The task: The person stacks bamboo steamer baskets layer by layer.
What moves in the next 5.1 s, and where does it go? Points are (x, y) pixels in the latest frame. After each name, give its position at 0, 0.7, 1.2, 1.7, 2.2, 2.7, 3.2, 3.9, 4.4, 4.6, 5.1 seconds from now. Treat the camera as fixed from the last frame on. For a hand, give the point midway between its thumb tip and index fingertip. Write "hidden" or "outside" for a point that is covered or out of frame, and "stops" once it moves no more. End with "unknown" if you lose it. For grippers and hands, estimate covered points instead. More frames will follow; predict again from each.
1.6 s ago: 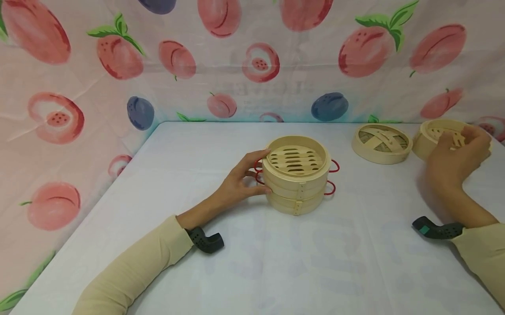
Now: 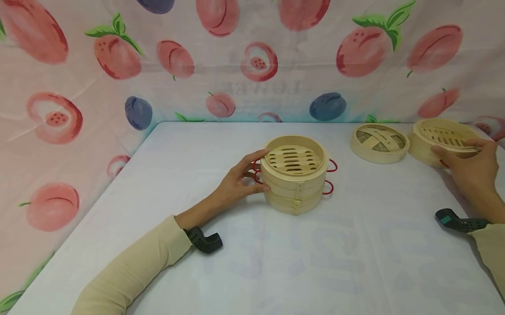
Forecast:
bamboo steamer basket with red handles: (447, 144) (447, 137) (443, 117) (417, 107) (393, 104) (375, 102) (354, 104) (329, 115) (316, 130) (313, 133) (307, 139)
right hand: (453, 144) (451, 140) (453, 124) (430, 114) (408, 110) (392, 109) (371, 113) (350, 122) (338, 133) (336, 136) (331, 142)

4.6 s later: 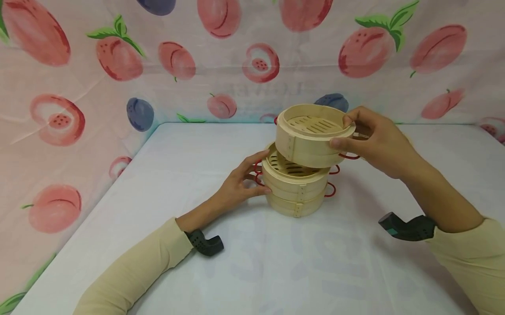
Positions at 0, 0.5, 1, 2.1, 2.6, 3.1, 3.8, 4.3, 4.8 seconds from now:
bamboo steamer basket with red handles: (315, 135) (308, 141) (303, 145) (300, 147) stops
left hand: (270, 172) (270, 171) (268, 170) (267, 168) (266, 165) (269, 161) (262, 150) stops
right hand: (338, 137) (333, 144) (328, 149) (323, 154) (325, 147) (332, 159) stops

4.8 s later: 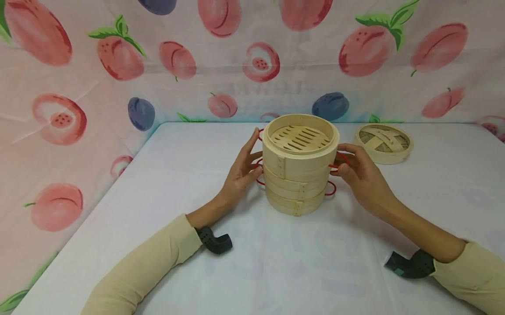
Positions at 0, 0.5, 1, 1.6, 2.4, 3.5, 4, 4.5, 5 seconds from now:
right hand: (334, 156) (334, 154) (339, 148) stops

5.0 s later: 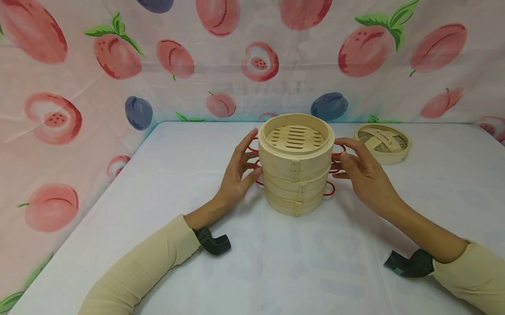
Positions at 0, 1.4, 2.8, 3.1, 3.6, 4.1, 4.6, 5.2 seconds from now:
right hand: (337, 148) (338, 146) (340, 141) (365, 123) (419, 105) (438, 116) (421, 132) (405, 143)

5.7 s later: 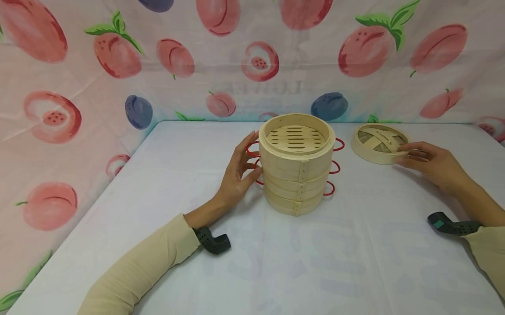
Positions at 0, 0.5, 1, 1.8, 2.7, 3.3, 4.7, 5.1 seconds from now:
woven bamboo steamer lid: (381, 144) (381, 143) (383, 144) (371, 128) (364, 96) (357, 98) (316, 111) (304, 121)
right hand: (398, 153) (395, 155) (398, 155) (385, 140) (384, 106) (377, 106) (345, 122) (333, 131)

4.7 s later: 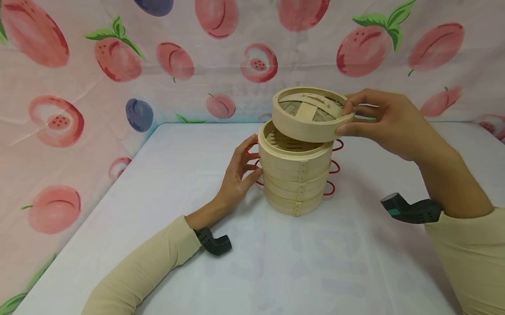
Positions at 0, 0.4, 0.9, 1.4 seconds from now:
woven bamboo steamer lid: (312, 114) (301, 123) (296, 128) (297, 129)
right hand: (342, 124) (331, 132) (326, 137) (327, 138)

